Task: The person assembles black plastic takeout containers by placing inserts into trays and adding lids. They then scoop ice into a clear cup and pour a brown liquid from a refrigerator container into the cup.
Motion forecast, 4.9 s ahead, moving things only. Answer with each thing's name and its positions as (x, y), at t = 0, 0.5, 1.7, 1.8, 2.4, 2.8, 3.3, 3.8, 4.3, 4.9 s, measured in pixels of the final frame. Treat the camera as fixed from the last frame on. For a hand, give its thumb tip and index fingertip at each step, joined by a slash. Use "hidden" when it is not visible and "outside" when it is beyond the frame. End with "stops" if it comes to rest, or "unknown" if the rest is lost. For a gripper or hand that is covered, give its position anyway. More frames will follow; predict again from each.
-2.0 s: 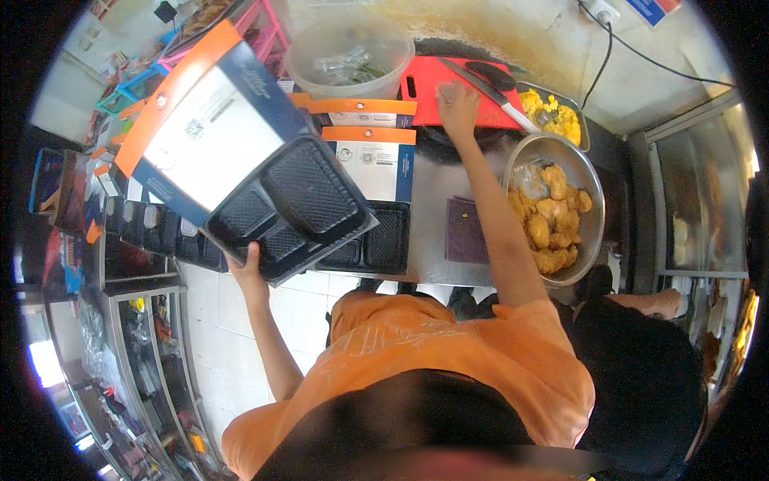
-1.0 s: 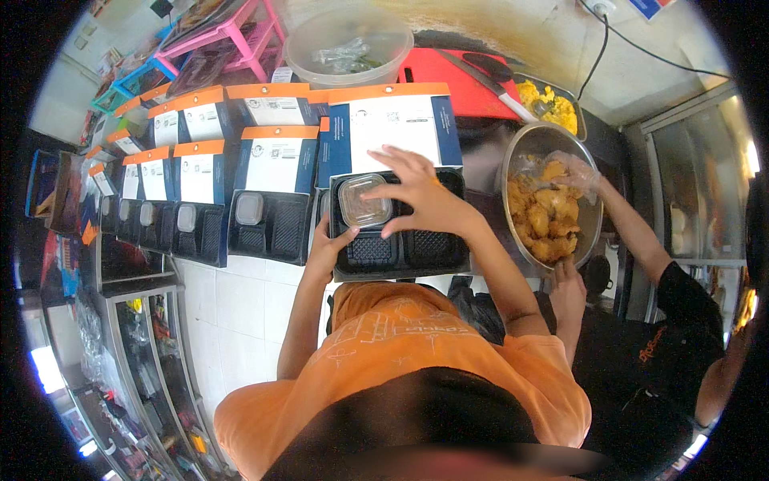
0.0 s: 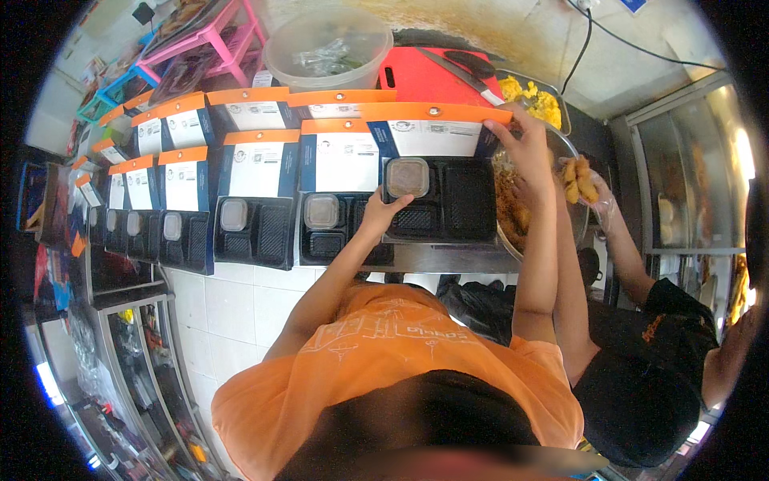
takeout box with black tray and orange-edged lid: (439, 171) (440, 163) (421, 167) (421, 167) hidden hidden hidden hidden hidden hidden
left hand: (413, 197)/(397, 187) (420, 185)/(382, 171) (308, 373)/(308, 371) (311, 381)/(311, 379) (289, 426)/(291, 424) (283, 425)/(284, 423) (245, 475)/(244, 474) (243, 470)/(244, 469) outside outside
right hand: (487, 124)/(492, 112) (502, 131)/(494, 121) (290, 338)/(284, 338) (296, 313)/(293, 310) (205, 316)/(208, 311) (166, 427)/(166, 429) (168, 457)/(169, 457) (162, 466)/(161, 466) (161, 466)/(161, 467) (148, 457)/(147, 459)

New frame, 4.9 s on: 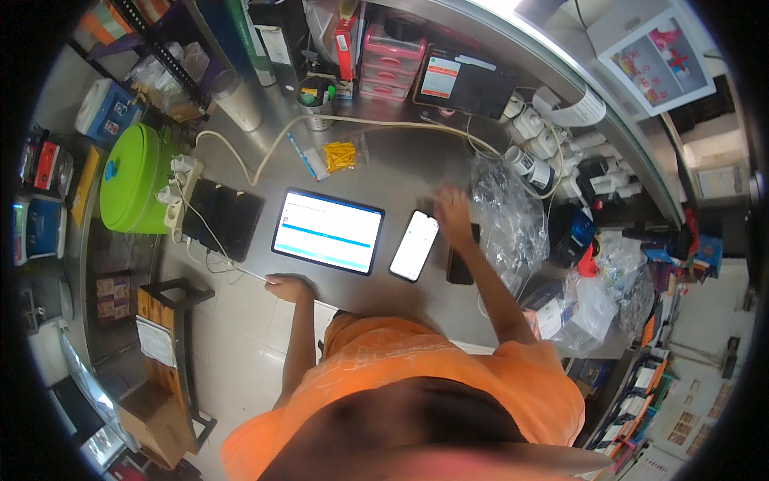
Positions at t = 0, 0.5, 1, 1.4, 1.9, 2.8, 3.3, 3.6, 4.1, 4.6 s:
clear plastic cup: hidden hidden hidden hidden hidden (54, 326) (58, 323) (60, 335) (51, 346) (70, 328)
stack of clear plastic cups: hidden hidden hidden hidden (58, 327) (58, 327) (63, 318) (69, 335) stops
left hand: (265, 276)/(274, 278) (262, 278)/(267, 283) (277, 269)/(276, 270) (251, 364)/(252, 362) (243, 354)/(246, 352) (210, 358)/(211, 356) (218, 374)/(220, 372) (212, 372)/(214, 370) (126, 357)/(127, 351) (82, 337)/(85, 329)
right hand: (438, 205)/(432, 191) (444, 137)/(449, 115) (357, 271)/(348, 260) (220, 333)/(209, 331) (165, 310)/(162, 311) (65, 330)/(61, 332) (61, 325)/(55, 321) (60, 335)/(56, 328) (53, 342)/(46, 336) (71, 314)/(68, 306)

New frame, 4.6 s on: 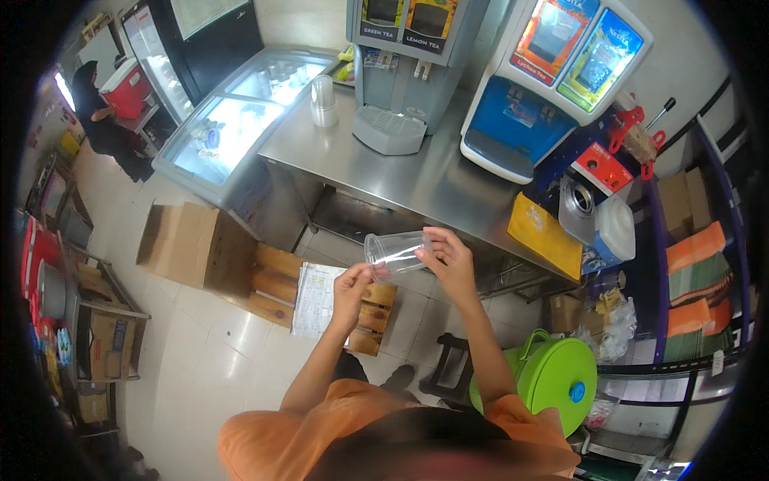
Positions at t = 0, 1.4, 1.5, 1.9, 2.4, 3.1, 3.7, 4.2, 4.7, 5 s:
clear plastic cup: (396, 253) (252, 305) (248, 296) (273, 265) (425, 330) (270, 354) (266, 354) (469, 345) (519, 406) (515, 411)
round green lid with blue knob: (566, 387) (566, 387) (566, 387) (561, 385) (554, 384) (397, 310) (358, 310) stops
metal ice scoop: hidden hidden hidden hidden hidden (548, 387) (548, 387) (532, 389) (567, 391) (542, 394)
left hand: (368, 267)/(380, 267) (264, 330)/(267, 294) (257, 318)/(256, 279) (278, 272)/(265, 226) (406, 339)/(417, 288) (264, 345)/(247, 332) (264, 352)/(250, 337) (453, 364)/(454, 326) (499, 425)/(517, 391) (497, 430)/(517, 397)
right hand: (416, 252)/(425, 231) (461, 241)/(465, 227) (498, 264)/(505, 254) (568, 378)/(584, 379) (563, 382)/(573, 375) (400, 314)/(397, 296) (370, 317)/(367, 305) (539, 398)/(541, 396) (573, 404)/(578, 401) (549, 394)/(549, 395)

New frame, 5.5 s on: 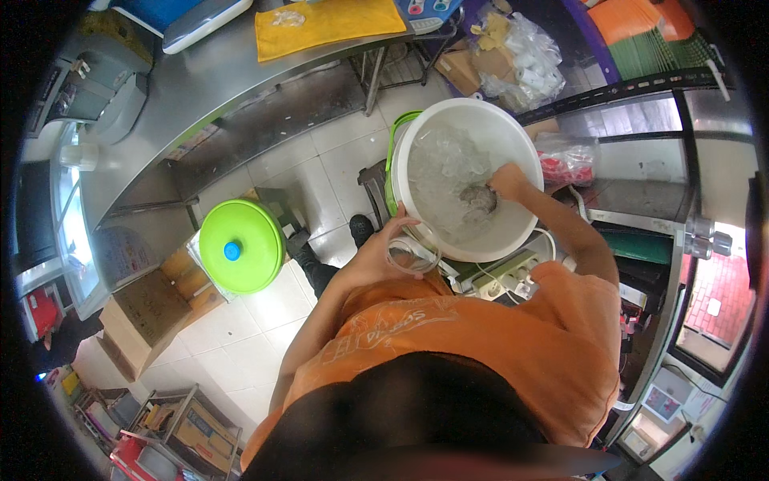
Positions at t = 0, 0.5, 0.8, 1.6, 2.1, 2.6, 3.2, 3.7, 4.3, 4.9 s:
clear plastic cup: (411, 251) (411, 248) (402, 229) (471, 186) (460, 179) (367, 170) (229, 271) (314, 225) (390, 195) (428, 170)
metal ice scoop: (478, 198) (466, 213) (458, 209) (515, 176) (534, 163) (453, 208) (444, 175) (445, 177) (460, 191) (502, 183)
left hand: (419, 279)/(419, 221) (416, 278)/(415, 220) (415, 259)/(401, 204) (471, 215)/(464, 158) (459, 205)/(455, 154) (392, 190)/(350, 141) (261, 262)/(206, 262) (347, 240)/(291, 203) (414, 216)/(386, 165) (441, 197)/(422, 140)
right hand: (501, 186)/(498, 185) (489, 212)/(487, 205) (486, 212)/(486, 203) (560, 182)/(554, 172) (578, 178)/(576, 163) (488, 218)/(484, 204) (470, 170)/(473, 166) (470, 196)/(470, 186) (512, 209)/(507, 196) (537, 217)/(536, 204)

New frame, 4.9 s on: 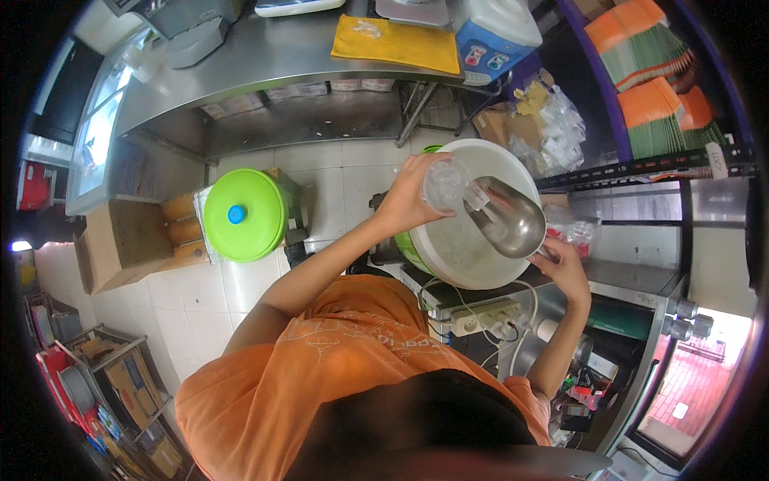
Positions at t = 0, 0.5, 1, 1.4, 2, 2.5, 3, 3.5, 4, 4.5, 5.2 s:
clear plastic cup: (446, 185) (458, 198) (459, 195) (461, 199) (438, 181) (360, 172) (333, 185) (325, 187) (273, 182) (184, 202) (124, 311)
metal ice scoop: (506, 216) (507, 232) (514, 232) (510, 229) (520, 205) (445, 204) (445, 213) (451, 209) (464, 215) hidden hidden
left hand: (449, 213)/(449, 157) (457, 224)/(466, 170) (462, 223)/(466, 167) (462, 226)/(470, 173) (453, 209)/(438, 152) (388, 192)/(350, 140) (362, 204)/(318, 157) (354, 206)/(305, 161) (309, 189)/(252, 165) (210, 196)/(166, 193) (133, 298)/(113, 313)
right hand: (530, 259)/(530, 248) (538, 274)/(541, 259) (535, 273)/(534, 260) (537, 270)/(537, 256) (528, 248)/(530, 237) (459, 229)/(469, 223) (452, 230)/(447, 220) (445, 230)/(445, 220) (460, 235)/(460, 228) (344, 188)/(328, 181) (214, 226)/(212, 205)

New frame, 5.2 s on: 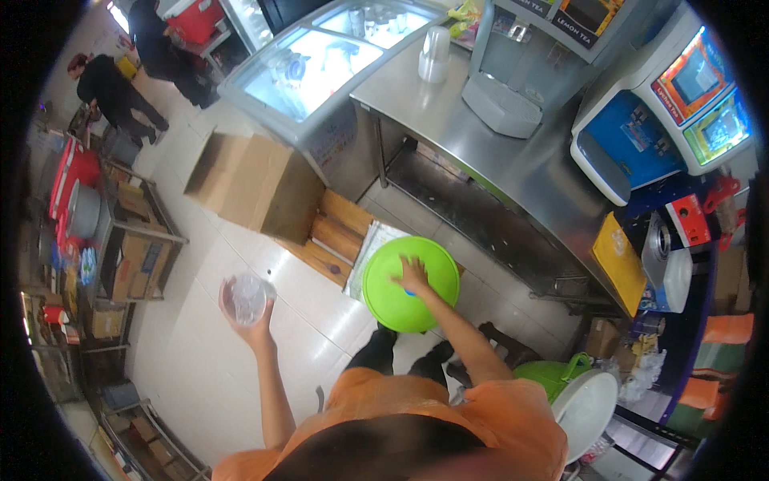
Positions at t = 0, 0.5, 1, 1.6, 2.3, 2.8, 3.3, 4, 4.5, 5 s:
clear plastic cup: (248, 298) (279, 302) (447, 321) (342, 344) (151, 320) (119, 283) (115, 207) (132, 112) (153, 72) (170, 54)
round green lid with blue knob: (411, 284) (441, 295) (581, 422) (582, 432) (569, 420) stops
large cardboard box with flaps: (255, 186) (255, 186) (255, 186) (255, 186) (255, 186) (257, 184) (233, 185) (198, 146) stops
black-framed glass refrigerator door: (250, 20) (250, 20) (250, 20) (250, 20) (250, 20) (250, 20) (250, 20) (250, 20) outside outside
left hand: (274, 298)/(225, 283) (307, 306)/(260, 279) (468, 339)/(440, 293) (376, 355)/(320, 322) (166, 319)/(139, 311) (126, 280)/(113, 277) (120, 208)/(112, 198) (138, 111)/(132, 105) (156, 73)/(153, 66) (171, 58)/(173, 48)
right hand: (387, 278)/(397, 255) (434, 300)/(434, 290) (591, 413)/(602, 406) (575, 394)/(590, 389) (333, 330)/(336, 337) (251, 200)/(260, 171) (235, 244)/(233, 227) (198, 69)/(204, 63) outside (215, 1)/outside

